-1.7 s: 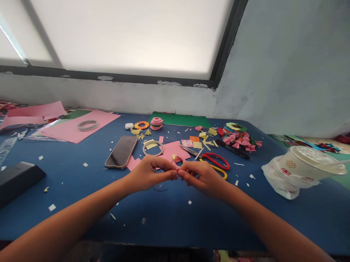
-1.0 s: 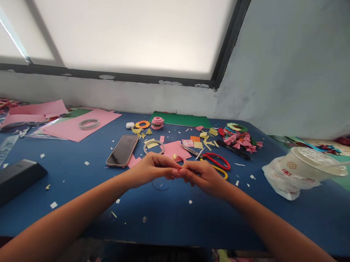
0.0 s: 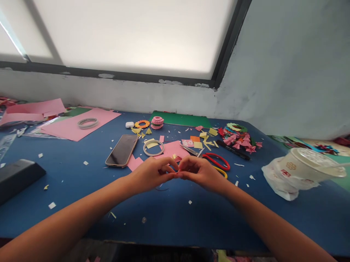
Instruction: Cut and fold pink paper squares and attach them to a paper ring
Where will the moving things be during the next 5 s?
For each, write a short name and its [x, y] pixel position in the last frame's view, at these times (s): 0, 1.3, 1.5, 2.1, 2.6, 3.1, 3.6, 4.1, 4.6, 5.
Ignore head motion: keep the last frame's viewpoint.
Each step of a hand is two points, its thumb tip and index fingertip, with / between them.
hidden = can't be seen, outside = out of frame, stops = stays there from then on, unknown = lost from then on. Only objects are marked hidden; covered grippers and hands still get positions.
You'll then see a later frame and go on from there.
pink and yellow paper ring: [178, 160] [180, 164] [179, 164] [176, 162] [172, 169] [172, 172] [174, 169] stops
small folded pink paper piece: [178, 172] [184, 155] [183, 156] [185, 154] [179, 161] [177, 166] [178, 162] stops
left hand: [177, 176]/[177, 172] [178, 164]/[176, 162] [176, 166]/[177, 160] [175, 158]/[174, 150] [173, 164]/[175, 157] [172, 170]/[174, 169] [175, 167]/[178, 165] [175, 164]/[177, 163] [175, 164]/[177, 163] [173, 164]/[175, 157]
right hand: [177, 177]/[180, 171] [185, 154]/[187, 157] [185, 155]/[187, 157] [186, 154]/[188, 155] [182, 162]/[183, 163] [180, 169]/[180, 170] [182, 164]/[180, 164] [182, 164]/[181, 165] [183, 163]/[182, 164] [184, 162]/[182, 161]

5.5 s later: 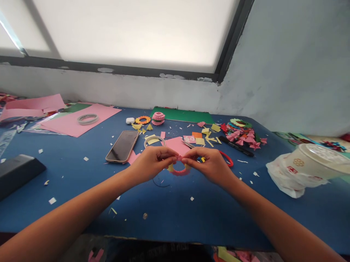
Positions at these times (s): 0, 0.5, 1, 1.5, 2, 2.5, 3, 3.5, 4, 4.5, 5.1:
pink and yellow paper ring: [179, 166] [180, 167] [181, 168] [184, 169] [183, 175] [182, 165] [184, 169] [187, 173] [187, 171] [188, 170] [187, 165]
small folded pink paper piece: [180, 158] [181, 157] [182, 158] [183, 158] [183, 163] [183, 160] [184, 173] [189, 187] [189, 186] [191, 184] [185, 160]
left hand: [177, 159]/[180, 158] [179, 158]/[182, 159] [179, 161]/[183, 160] [182, 160]/[185, 159] [183, 166]/[186, 168] [180, 162]/[183, 161] [183, 175]/[183, 176] [188, 188]/[184, 187] [190, 189]/[185, 186] [183, 189]/[187, 189] [180, 162]/[184, 162]
right hand: [183, 160]/[183, 160] [185, 159]/[185, 161] [184, 159]/[187, 162] [185, 159]/[188, 162] [183, 165]/[186, 165] [186, 164]/[185, 157] [187, 175]/[185, 174] [196, 185]/[191, 186] [198, 186]/[193, 189] [196, 179]/[193, 182] [190, 163]/[187, 163]

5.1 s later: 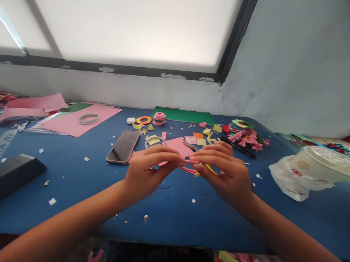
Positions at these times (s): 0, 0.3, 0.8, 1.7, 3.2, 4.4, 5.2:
pink and yellow paper ring: [189, 167] [187, 171] [187, 177] [183, 174] [179, 166] [183, 172] [181, 171]
left hand: [182, 164]/[186, 164] [182, 161]/[184, 160] [184, 166]/[187, 166] [182, 162]/[183, 164] [183, 158]/[183, 158] [185, 160]/[188, 162] [185, 162]/[187, 162]
right hand: [193, 165]/[190, 165] [192, 162]/[186, 163] [191, 168]/[187, 172] [187, 163]/[180, 163] [187, 160]/[182, 160] [190, 156]/[184, 157] [188, 159]/[183, 162]

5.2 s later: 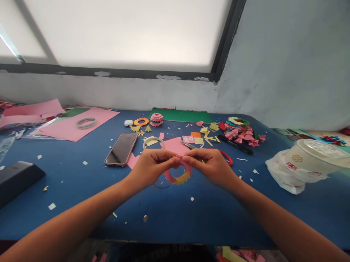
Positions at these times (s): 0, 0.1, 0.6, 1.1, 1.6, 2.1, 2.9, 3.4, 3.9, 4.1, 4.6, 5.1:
pink and yellow paper ring: [178, 170] [178, 167] [181, 173] [182, 169] [183, 171] [182, 174] [183, 175] [182, 175] [182, 171] [182, 174] [183, 174] [179, 175]
left hand: [181, 161]/[183, 161] [179, 157]/[180, 156] [181, 164]/[183, 167] [180, 160]/[184, 163] [181, 165]/[184, 169] [181, 166]/[183, 171] [182, 168]/[183, 176] [181, 169]/[182, 177] [181, 165]/[183, 172] [181, 168]/[181, 175] [181, 166]/[182, 174] [173, 157]/[174, 160]
right hand: [184, 159]/[179, 162] [184, 157]/[180, 159] [184, 162]/[181, 166] [186, 156]/[181, 158] [184, 158]/[180, 162] [182, 163]/[178, 165] [181, 164]/[179, 167] [181, 169]/[177, 169] [183, 163]/[178, 163] [182, 167]/[177, 168] [184, 162]/[181, 164] [181, 163]/[180, 166]

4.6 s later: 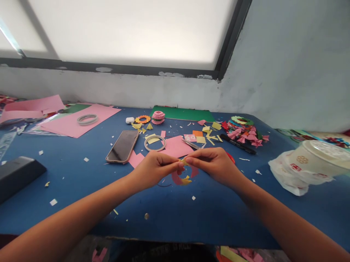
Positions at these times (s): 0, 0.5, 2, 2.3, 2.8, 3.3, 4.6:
pink and yellow paper ring: [185, 172] [181, 173] [176, 183] [176, 183] [176, 183] [176, 183] [188, 167]
pink paper square: [137, 160] [137, 160] [137, 160] [137, 160] [137, 160] [137, 160] [147, 155]
left hand: [183, 164]/[184, 173] [175, 155]/[176, 159] [149, 136]/[151, 128] [157, 148]/[163, 146] [152, 137]/[162, 132] [154, 150]/[159, 145] [153, 160]/[155, 154]
right hand: [187, 161]/[184, 162] [183, 162]/[182, 165] [186, 157]/[184, 161] [194, 147]/[194, 153] [193, 150]/[191, 152] [195, 153]/[194, 151] [178, 173]/[179, 160]

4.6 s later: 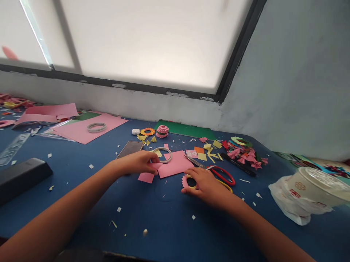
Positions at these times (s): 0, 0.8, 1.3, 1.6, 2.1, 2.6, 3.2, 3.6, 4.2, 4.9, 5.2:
pink and yellow paper ring: [191, 183] [195, 174] stops
pink paper square: [155, 167] [174, 192] [173, 193] [174, 193] [177, 193] [178, 194] [177, 194] [182, 183] [180, 202] stops
left hand: [158, 172]/[159, 167] [166, 188]/[171, 188] [156, 199]/[169, 203] [156, 200]/[170, 206] [159, 203]/[176, 205] [158, 199]/[174, 202] [173, 198]/[176, 193] [173, 184]/[174, 186] [173, 195]/[166, 198] [175, 200]/[170, 204] [175, 200]/[172, 205]
right hand: [181, 189]/[182, 175] [179, 189]/[175, 192] [184, 199]/[176, 200] [186, 200]/[178, 202] [187, 201]/[176, 202] [188, 200]/[181, 198] [180, 207]/[176, 193] [179, 188]/[178, 186] [185, 197]/[189, 204] [182, 200]/[181, 204] [184, 205]/[179, 207]

